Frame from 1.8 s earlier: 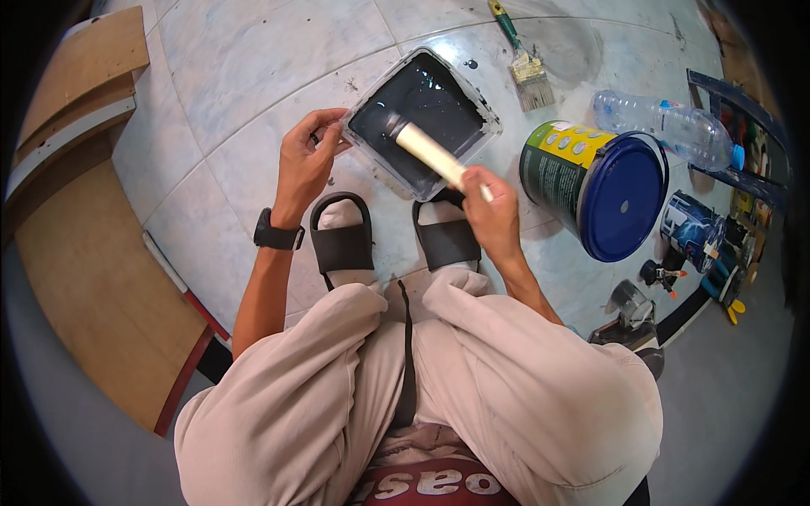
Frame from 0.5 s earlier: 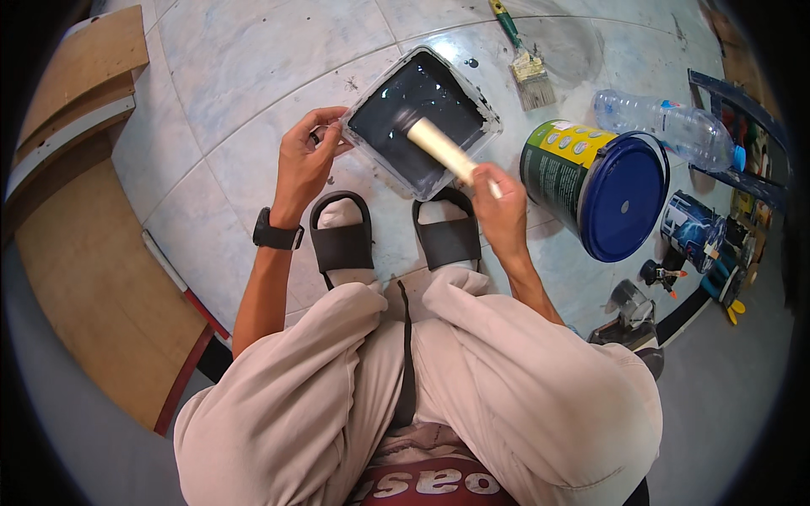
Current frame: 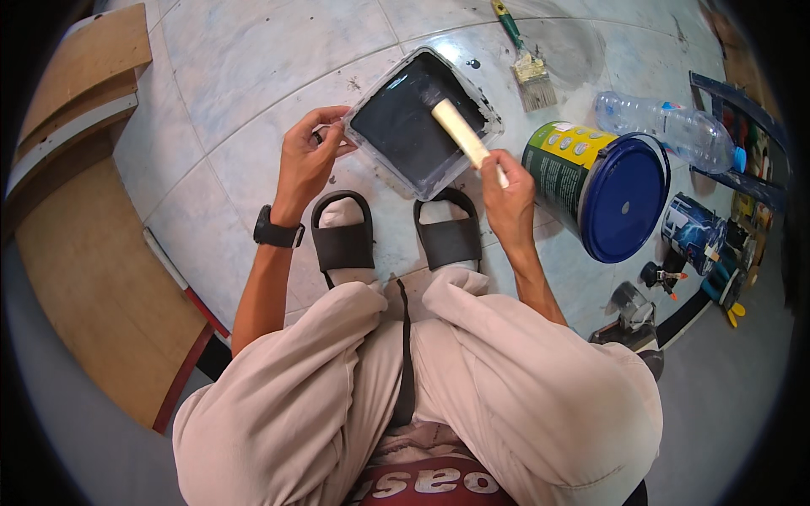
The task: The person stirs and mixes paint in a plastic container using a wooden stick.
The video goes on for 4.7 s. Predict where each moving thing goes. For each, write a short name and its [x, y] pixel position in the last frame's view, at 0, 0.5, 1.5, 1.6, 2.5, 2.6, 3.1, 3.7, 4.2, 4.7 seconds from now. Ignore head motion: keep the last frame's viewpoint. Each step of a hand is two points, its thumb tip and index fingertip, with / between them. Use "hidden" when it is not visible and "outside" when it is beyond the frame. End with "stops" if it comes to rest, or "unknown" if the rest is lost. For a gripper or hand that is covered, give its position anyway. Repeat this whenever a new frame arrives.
square plastic container of dark paint: [421, 120] [416, 121] [423, 120] [418, 121] [415, 122] [415, 122] [415, 108] [409, 103] stops
wooden stirring stick: [464, 137] [429, 163] [456, 145] [435, 155] [432, 161] [446, 158] [462, 137] [460, 126] [443, 134] [435, 143]
left hand: [339, 122]/[350, 112] [334, 126]/[343, 116] [339, 122]/[350, 112] [336, 123]/[347, 115] [337, 112]/[343, 100] [370, 80]/[375, 71] [356, 78]/[354, 76] [356, 130]/[354, 134] stops
right hand: [483, 157]/[478, 165] [452, 175]/[450, 182] [479, 162]/[473, 170] [457, 175]/[454, 183] [459, 177]/[454, 189] [472, 176]/[466, 189] [490, 162]/[486, 168] [472, 158]/[466, 167] [474, 144]/[468, 156] [456, 158]/[452, 171]

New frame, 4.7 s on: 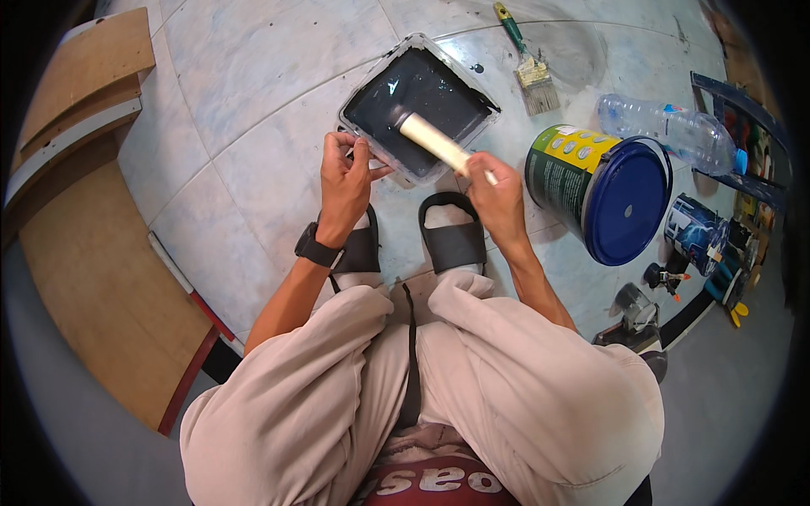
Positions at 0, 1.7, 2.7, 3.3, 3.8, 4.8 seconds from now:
wooden stirring stick: [443, 147] [464, 124] [464, 125] [462, 128] [454, 140] [460, 125]
left hand: [364, 138]/[364, 141] [364, 138]/[364, 143] [366, 138]/[364, 141] [364, 136]/[364, 143] [365, 138]/[363, 141] [372, 78]/[366, 75]
right hand: [463, 162]/[459, 176] [478, 153]/[470, 167] [477, 157]/[468, 171] [477, 152]/[471, 164] [480, 153]/[473, 166] [467, 156]/[465, 165]

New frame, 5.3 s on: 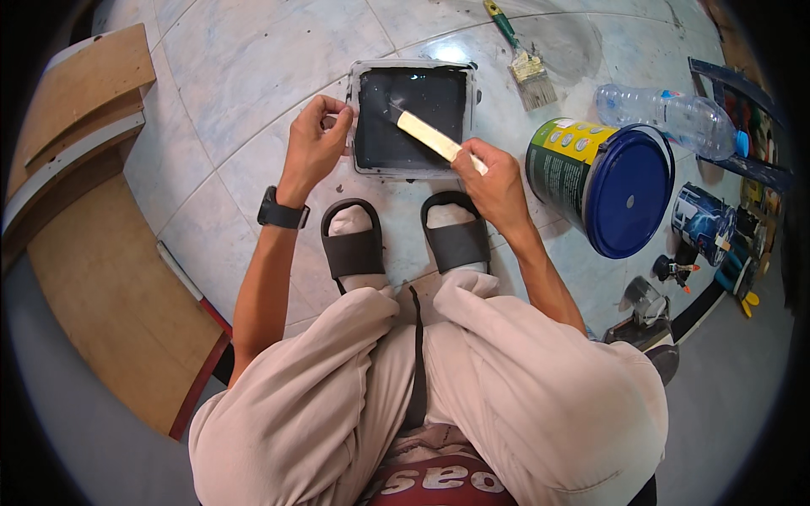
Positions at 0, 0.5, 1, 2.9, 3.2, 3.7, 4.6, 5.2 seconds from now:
square plastic container of dark paint: [411, 119] [411, 111] [413, 111] [416, 110] [410, 111] [409, 100] [403, 112] [404, 118]
wooden stirring stick: [435, 140] [454, 143] [454, 134] [457, 125] [434, 142] [467, 119] [450, 108] [424, 86]
left hand: [349, 110]/[348, 113] [364, 145]/[365, 148] [372, 147]/[370, 153] [355, 87]/[349, 75] [363, 76]/[356, 77] [360, 117]/[359, 123] [365, 151]/[358, 155] [360, 142]/[355, 140]
right hand: [465, 145]/[466, 154] [472, 164]/[469, 174] [467, 155]/[464, 168] [472, 144]/[473, 152] [464, 146]/[463, 154] [475, 147]/[474, 154] [478, 101]/[463, 97] [431, 91]/[427, 86]

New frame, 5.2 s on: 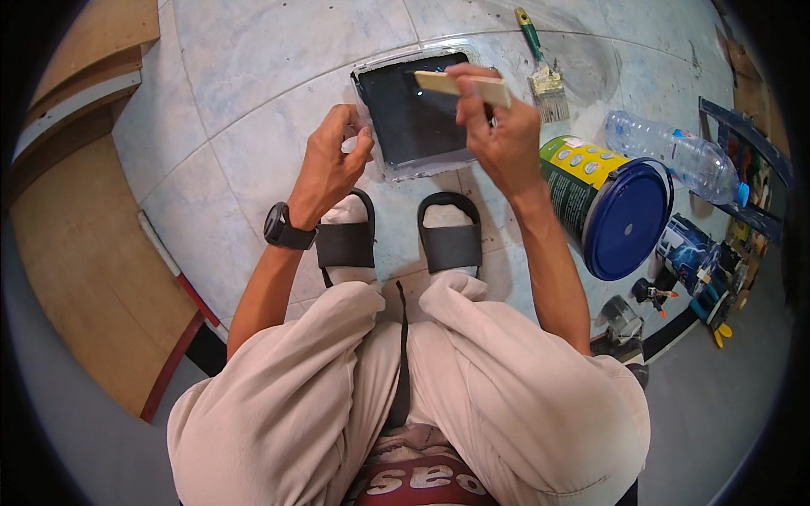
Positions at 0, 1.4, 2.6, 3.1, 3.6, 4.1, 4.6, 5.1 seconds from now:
wooden stirring stick: [453, 85] [489, 102] [472, 124] [501, 114] [498, 91] [483, 86] [457, 86] [445, 101]
right hand: [461, 92]/[456, 85] [484, 97]/[483, 94] [470, 112]/[466, 113] [505, 107]/[502, 107] [500, 80]/[495, 87] [487, 84]/[481, 87] [462, 88]/[462, 85] [452, 103]/[451, 102]

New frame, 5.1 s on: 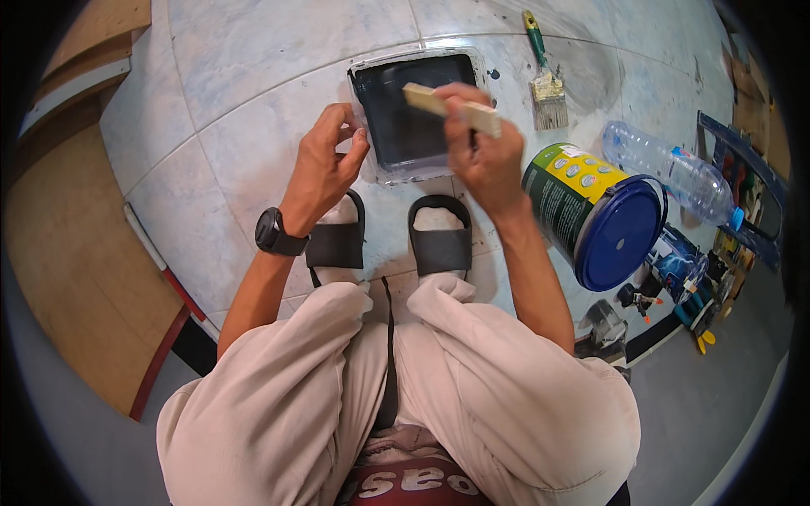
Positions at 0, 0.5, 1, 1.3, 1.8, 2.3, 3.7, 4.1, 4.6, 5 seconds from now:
square plastic container of dark paint: [418, 111] [421, 114] [420, 116] [424, 120] [425, 122] [427, 126] [409, 110] [409, 106] [412, 109] [414, 112]
wooden stirring stick: [444, 106] [515, 136] [471, 144] [555, 168] [577, 212] [518, 165] [471, 164] [470, 164] [487, 164] [473, 169]
left hand: [364, 129]/[358, 125] [363, 131]/[360, 124] [360, 143]/[356, 140] [362, 143]/[358, 139] [363, 140]/[361, 123] [362, 146]/[358, 142] [346, 87]/[334, 75] [378, 51]/[368, 50] [387, 50]/[378, 43] [383, 56]/[379, 46]
right hand: [451, 108]/[450, 107] [540, 131]/[521, 132] [537, 141]/[506, 137] [650, 205]/[609, 173] [651, 286]/[627, 220] [548, 164]/[524, 159] [497, 186]/[494, 178] [496, 192]/[494, 186] [505, 198]/[502, 190] [501, 189]/[495, 186]

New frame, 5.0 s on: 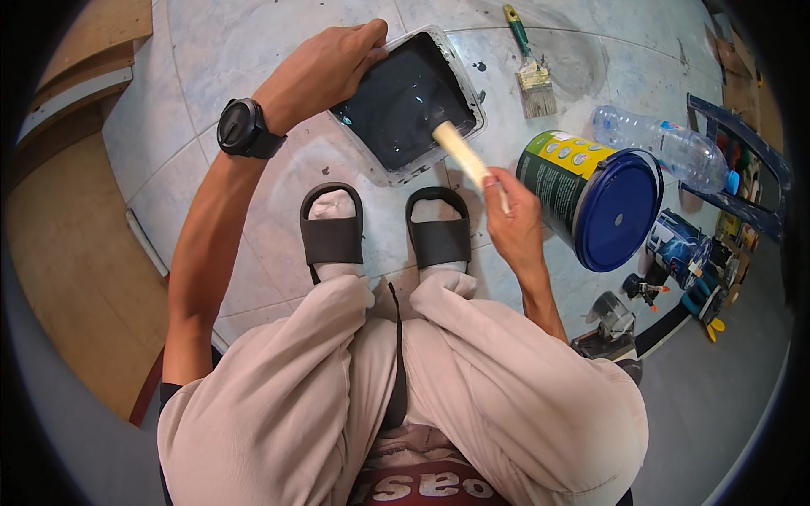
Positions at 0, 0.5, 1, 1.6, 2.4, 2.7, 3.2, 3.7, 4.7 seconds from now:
wooden stirring stick: [466, 158] [438, 143] [437, 141] [468, 169] [485, 154] [467, 163] [481, 157] [460, 175] [470, 162]
right hand: [495, 176]/[489, 174] [461, 163]/[452, 171] [456, 162]/[452, 168] [496, 186]/[492, 188] [502, 178]/[497, 182] [495, 180]/[493, 182] [503, 175]/[499, 178] [492, 179]/[490, 183] [506, 164]/[504, 175]

